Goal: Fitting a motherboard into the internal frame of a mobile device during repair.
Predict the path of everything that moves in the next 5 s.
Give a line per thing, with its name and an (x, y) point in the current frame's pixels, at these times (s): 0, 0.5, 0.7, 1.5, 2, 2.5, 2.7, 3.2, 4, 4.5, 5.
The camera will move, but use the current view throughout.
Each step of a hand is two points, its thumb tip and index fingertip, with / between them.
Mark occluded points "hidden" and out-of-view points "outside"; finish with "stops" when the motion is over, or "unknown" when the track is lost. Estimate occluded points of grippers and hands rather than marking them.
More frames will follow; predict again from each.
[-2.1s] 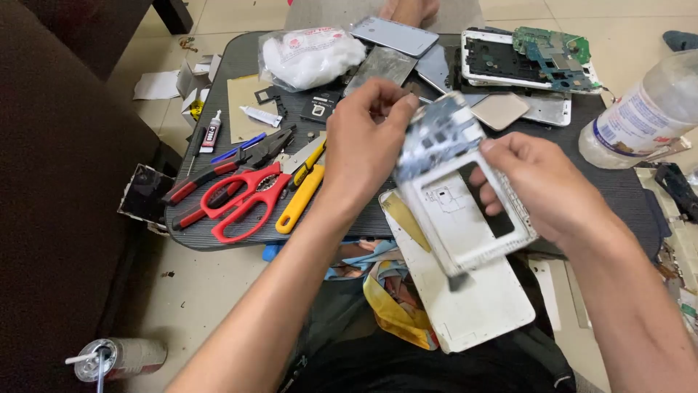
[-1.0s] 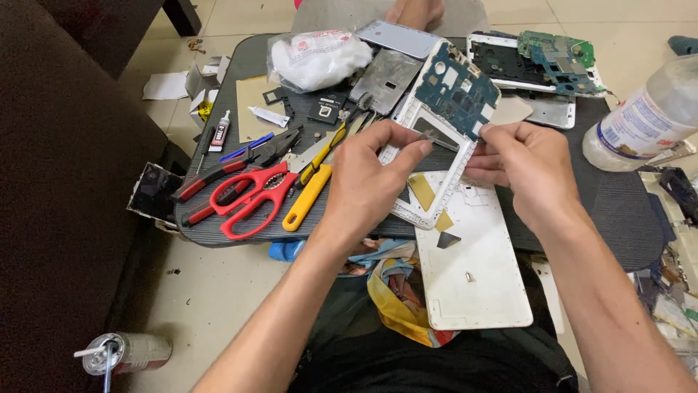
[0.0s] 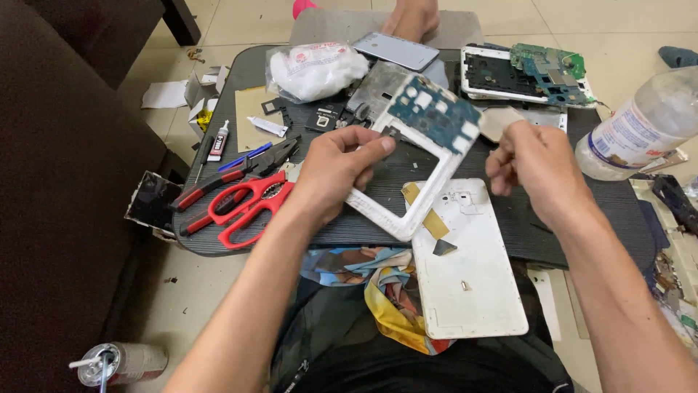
white device frame with blue motherboard: (412, 155) (406, 176) (415, 154) (446, 125) stops
left hand: (386, 147)/(387, 149) (384, 158)/(379, 162) (375, 119)/(370, 111) (415, 168)/(416, 166) (416, 169)/(416, 165) (412, 172)/(412, 171) (411, 171)/(413, 170) (411, 170)/(412, 169) (412, 174)/(415, 170) (413, 168)/(413, 167) (414, 169)/(415, 172)
right hand: (509, 138)/(492, 161) (478, 118)/(449, 143) (474, 132)/(458, 132) (472, 160)/(472, 138) (476, 158)/(476, 137) stops

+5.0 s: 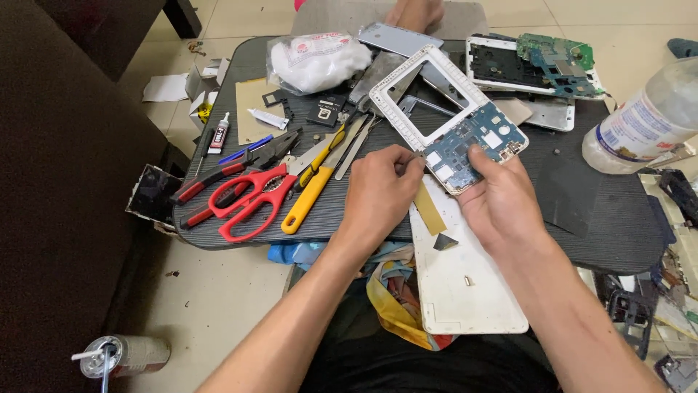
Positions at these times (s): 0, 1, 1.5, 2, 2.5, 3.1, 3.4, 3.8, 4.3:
white device frame with blue motherboard: (448, 119) (449, 118) (448, 119) (449, 119) (446, 120) (447, 118) (449, 117) (446, 117) (434, 94)
left hand: (416, 162)/(417, 166) (415, 161)/(416, 163) (414, 163)/(416, 163) (415, 162)/(418, 166) (414, 164)/(416, 165) (416, 165)/(419, 168) (418, 164)/(419, 164) (415, 160)/(416, 161) (408, 143)/(406, 144)
right hand: (477, 153)/(481, 130) (475, 151)/(480, 130) (474, 152)/(480, 129) (476, 152)/(483, 132) (474, 152)/(480, 133) (473, 149)/(481, 127) (473, 149)/(482, 127) (472, 147)/(480, 125) (467, 128)/(469, 110)

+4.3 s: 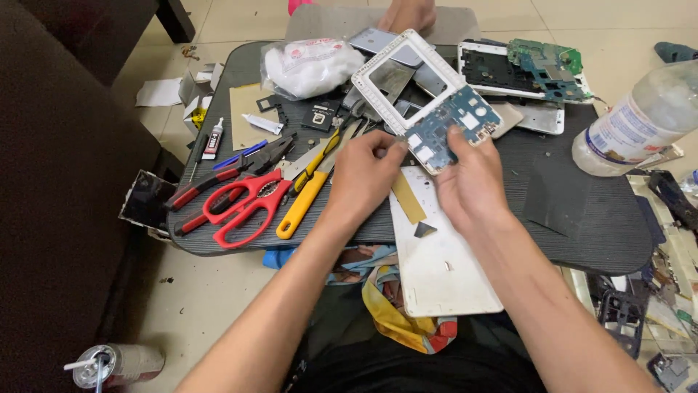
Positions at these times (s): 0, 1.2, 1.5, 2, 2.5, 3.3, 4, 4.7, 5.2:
left hand: (402, 149)/(400, 150) (392, 150)/(395, 144) (396, 154)/(398, 155) (398, 155)/(400, 158) (397, 155)/(401, 158) (395, 154)/(401, 159) (395, 152)/(401, 160) stops
right hand: (459, 134)/(461, 117) (435, 141)/(461, 118) (437, 142)/(461, 119) stops

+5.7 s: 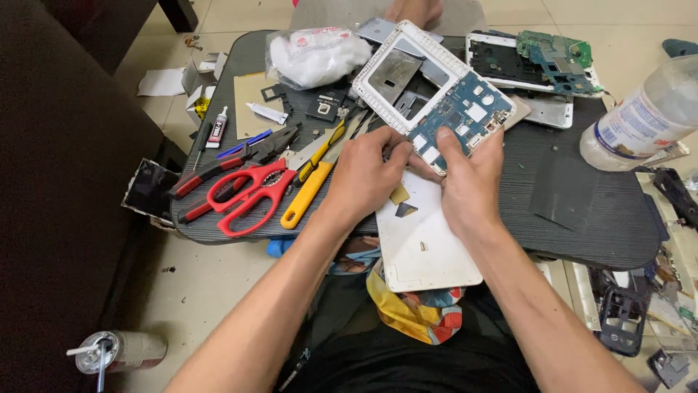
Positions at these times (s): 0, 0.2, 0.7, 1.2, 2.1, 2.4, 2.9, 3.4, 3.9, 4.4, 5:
right hand: (443, 135)/(467, 109) (444, 133)/(467, 109) (445, 132)/(468, 108) (442, 133)/(464, 108) (443, 130)/(466, 106) (445, 131)/(466, 107) (473, 124)/(476, 107) (459, 128)/(476, 107) (461, 129)/(480, 107) (458, 130)/(478, 107) (459, 129)/(486, 110)

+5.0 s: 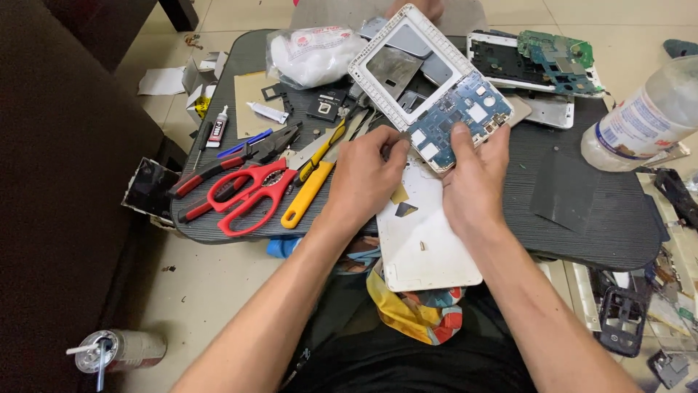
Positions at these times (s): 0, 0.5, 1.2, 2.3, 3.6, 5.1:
left hand: (400, 144)/(404, 148) (397, 143)/(401, 147) (401, 146)/(404, 147) (406, 148)/(410, 152) (409, 146)/(414, 152) (415, 149)/(419, 149)

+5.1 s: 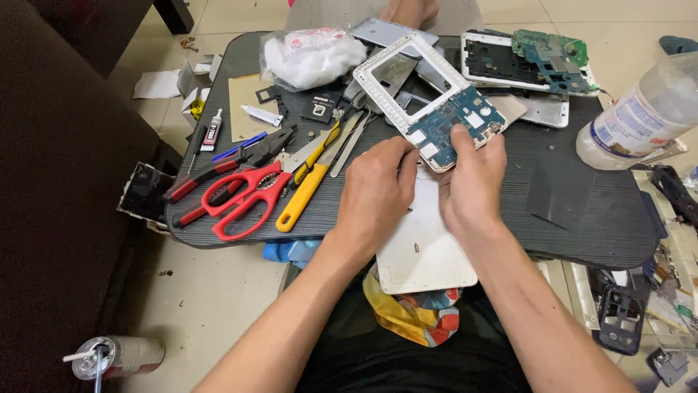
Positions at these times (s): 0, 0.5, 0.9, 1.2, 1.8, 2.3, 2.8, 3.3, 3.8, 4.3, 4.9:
white device frame with blue motherboard: (430, 103) (432, 103) (432, 102) (427, 102) (423, 97) (423, 97) (405, 158) (398, 162) stops
left hand: (410, 152)/(415, 152) (407, 156)/(412, 158) (404, 156)/(410, 155) (403, 150)/(407, 149) (400, 152)/(405, 155) (402, 153)/(406, 154) (384, 146)/(390, 140) (407, 148)/(409, 144) (410, 147)/(413, 143) (417, 146)/(417, 143) (411, 148)/(412, 149)
right hand: (460, 125)/(472, 122) (460, 127)/(474, 123) (459, 126)/(474, 121) (455, 129)/(471, 119) (451, 129)/(470, 110) (453, 128)/(470, 110) (450, 130)/(455, 122) (448, 140)/(454, 117) (449, 140)/(455, 118) stops

